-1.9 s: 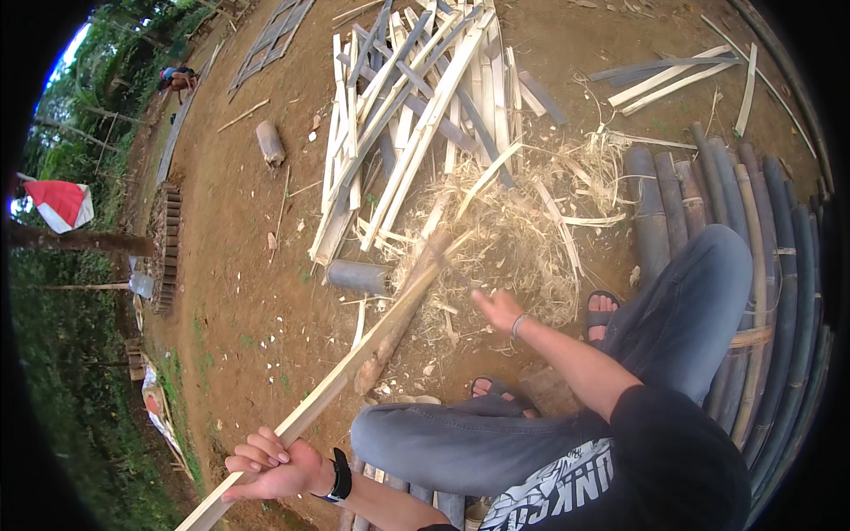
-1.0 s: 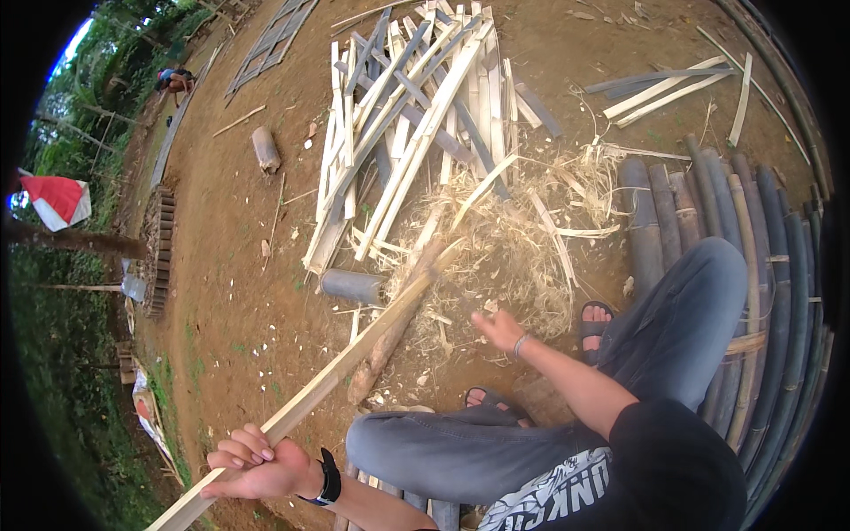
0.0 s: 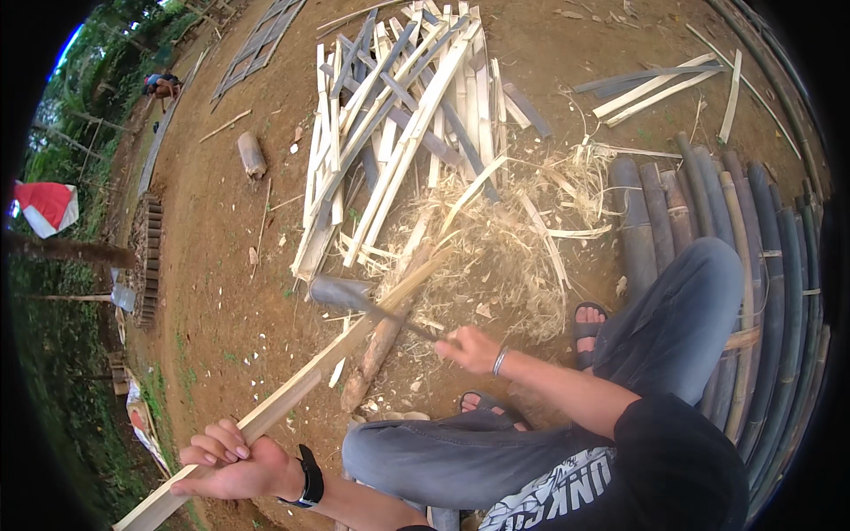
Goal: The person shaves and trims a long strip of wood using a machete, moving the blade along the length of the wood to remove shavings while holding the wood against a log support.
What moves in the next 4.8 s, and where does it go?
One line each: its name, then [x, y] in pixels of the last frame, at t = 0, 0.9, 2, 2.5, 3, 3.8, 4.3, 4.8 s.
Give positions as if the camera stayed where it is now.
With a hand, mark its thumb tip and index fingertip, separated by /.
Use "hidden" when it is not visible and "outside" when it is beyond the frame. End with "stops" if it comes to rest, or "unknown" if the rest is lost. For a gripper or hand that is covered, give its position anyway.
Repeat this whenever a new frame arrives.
long bamboo strip: [294, 389] [287, 382] [296, 357] [298, 354] [293, 351] [288, 355] [298, 422] [305, 486]
machete: [392, 317] [330, 348] [465, 258] [472, 264] [475, 264] [472, 270] [379, 314] [436, 323]
left hand: [175, 487]/[212, 460] [161, 480]/[202, 451] [146, 465]/[188, 439] [143, 458]/[169, 414] [138, 450]/[172, 419] [136, 444]/[174, 419] outside/[209, 524] outside
right hand: [446, 332]/[472, 350] [405, 360]/[441, 368] [462, 298]/[483, 320] [470, 291]/[489, 317] [476, 297]/[494, 321] [481, 297]/[495, 324] [413, 359]/[450, 362] [487, 342]/[496, 336]

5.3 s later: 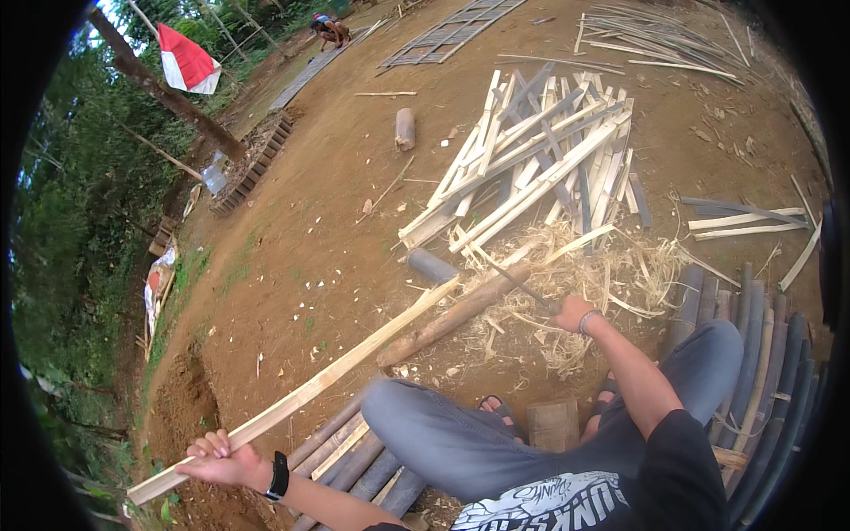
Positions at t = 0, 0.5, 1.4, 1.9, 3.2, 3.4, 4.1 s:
long bamboo strip: [305, 392] [341, 356] [377, 183] [387, 165] [374, 180] [366, 195] [315, 218]
machete: [517, 281] [486, 298] [539, 212] [536, 245] [530, 203] [525, 214] [519, 228]
left hand: [176, 468]/[203, 455] [229, 382]/[263, 370] [317, 111]/[342, 126] [340, 91]/[347, 103] [360, 168]/[373, 167] [347, 166]/[369, 176] [300, 207]/[332, 216]
right hand: [553, 322]/[566, 318] [513, 337]/[526, 340] [555, 276]/[571, 292] [547, 289]/[559, 301] [538, 267]/[553, 281] [538, 274]/[552, 289] [534, 288]/[551, 311]

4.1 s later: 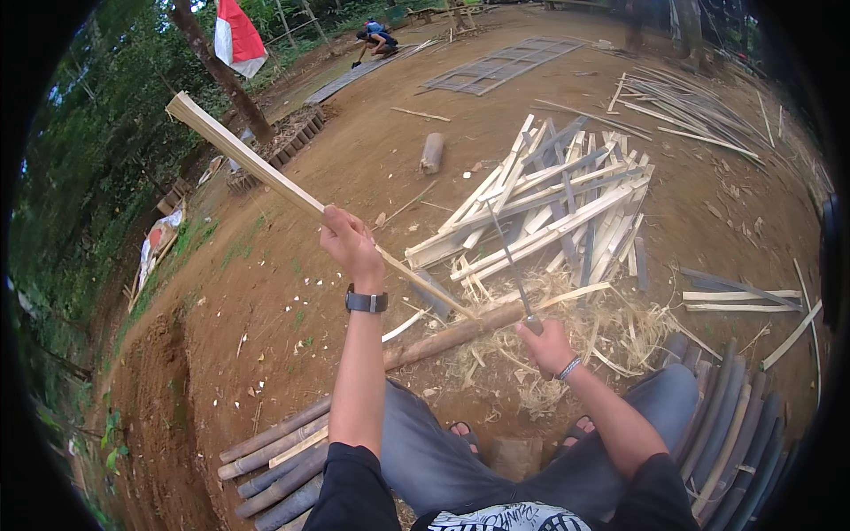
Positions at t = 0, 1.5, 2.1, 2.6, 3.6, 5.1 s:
long bamboo strip: [337, 223] [339, 316] [346, 315] [358, 299] [340, 292] [320, 290]
machete: [514, 271] [405, 327] [440, 327] [424, 338] [406, 324] [408, 313]
left hand: [327, 209]/[352, 224] [290, 329]/[337, 317] [281, 327]/[328, 314] [276, 304]/[318, 296] [284, 286]/[318, 286] [282, 292]/[321, 288]
right hand: [517, 327]/[529, 351] [444, 369]/[450, 407] [451, 366]/[455, 403] [448, 370]/[454, 403] [426, 368]/[430, 396] [428, 367]/[426, 397]

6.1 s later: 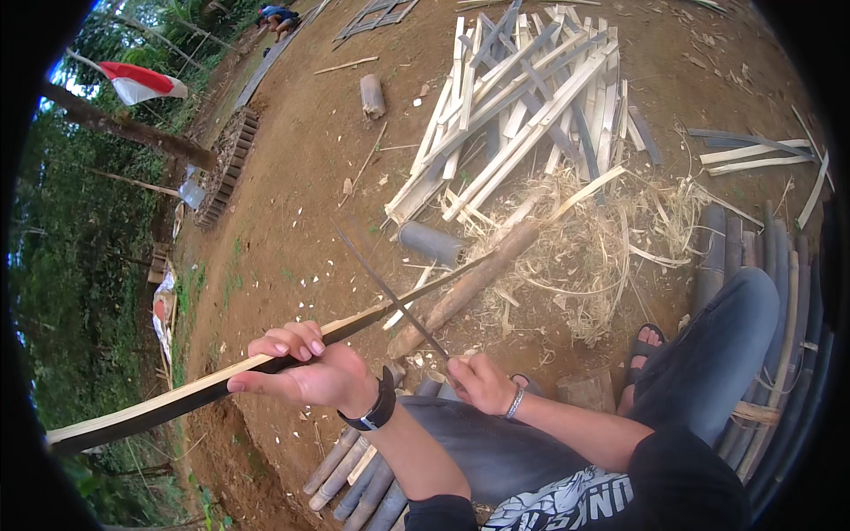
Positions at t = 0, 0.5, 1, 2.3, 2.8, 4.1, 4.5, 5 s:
long bamboo strip: [303, 350] [301, 354] [314, 338] [330, 322] [314, 315] [295, 346] [319, 333] [314, 333]
machete: [400, 305] [412, 292] [447, 294] [434, 286] [473, 271] [462, 299] [464, 288] [441, 285]
left hand: [227, 392]/[279, 353] [229, 399]/[281, 361] [230, 395]/[281, 354] [210, 377]/[259, 348] [201, 359]/[245, 332] [242, 379]/[302, 337] [238, 371]/[302, 324] [222, 383]/[277, 342]
right hand: [462, 350]/[468, 385] [451, 344]/[470, 384] [477, 330]/[488, 365] [477, 317]/[489, 350] [477, 304]/[484, 340] [475, 341]/[493, 381] [488, 327]/[499, 372] [476, 324]/[491, 361]

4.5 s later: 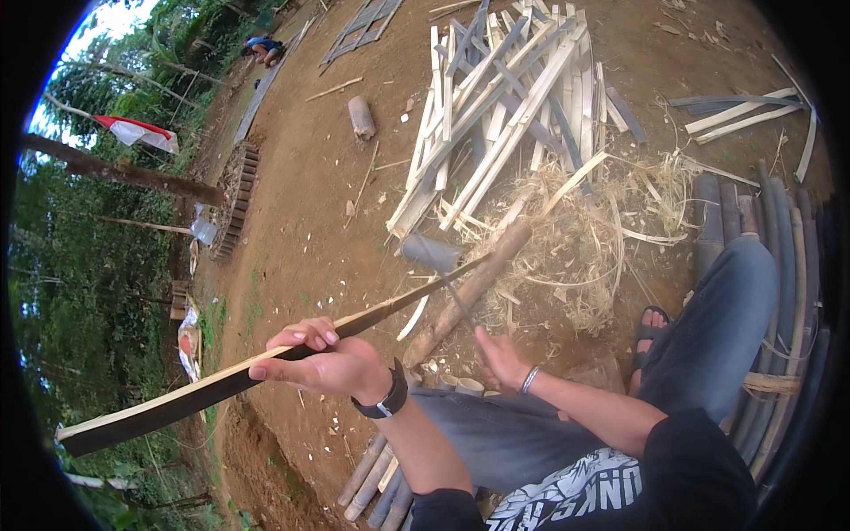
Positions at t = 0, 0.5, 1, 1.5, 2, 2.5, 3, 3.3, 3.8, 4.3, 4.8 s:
long bamboo strip: [313, 344] [314, 346] [320, 358] [327, 348] [325, 351] [328, 343] [336, 338] [338, 333] [341, 326] [340, 330] [346, 320]
machete: [454, 295] [435, 294] [457, 294] [439, 299] [436, 298] [421, 309] [454, 286] [469, 283] [463, 286] [474, 282] [497, 269]
left hand: [252, 377]/[301, 338] [242, 391]/[285, 355] [244, 404]/[277, 374] [237, 400]/[272, 373] [241, 402]/[275, 374] [237, 396]/[272, 367] [235, 392]/[272, 366] [232, 388]/[269, 365] [228, 379]/[264, 355] [229, 381]/[259, 356] [225, 378]/[256, 355]
right hand: [479, 328]/[495, 369] [470, 326]/[490, 360] [470, 321]/[490, 355] [470, 318]/[492, 349] [461, 329]/[485, 364] [457, 335]/[482, 364] [470, 315]/[492, 346] [477, 312]/[497, 342] [489, 305]/[506, 334] [489, 302]/[507, 331] [500, 294]/[514, 324]

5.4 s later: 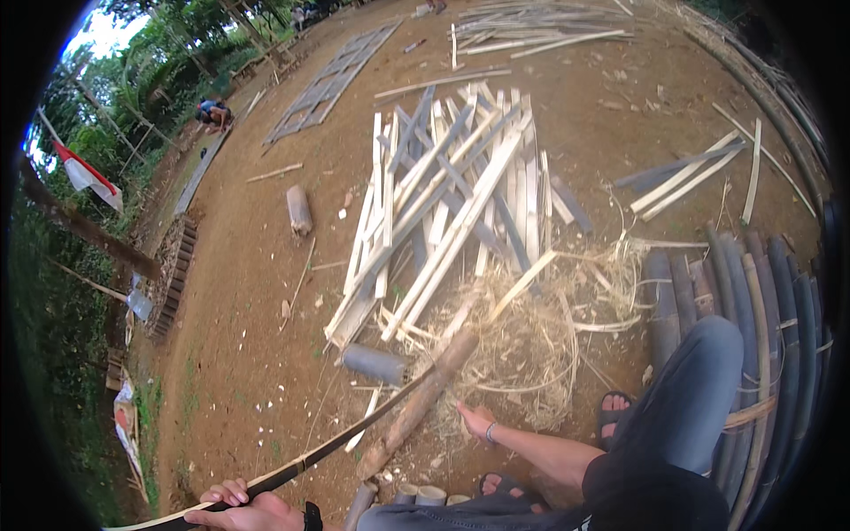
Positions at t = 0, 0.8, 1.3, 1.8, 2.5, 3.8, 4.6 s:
long bamboo strip: [295, 469] [270, 493] [268, 492] [267, 492] [238, 500] hidden [247, 526]
machete: [445, 381] [436, 393] [476, 349] [434, 412] [451, 345] [421, 423] [423, 420]
left hand: [190, 518]/[219, 500] [206, 526]/[235, 499] unknown
right hand: [454, 407]/[471, 433] [485, 423]/[497, 413] [521, 387]/[541, 380] [467, 450]/[482, 440] [515, 392]/[533, 377] [463, 448]/[469, 477] [464, 447]/[477, 473]

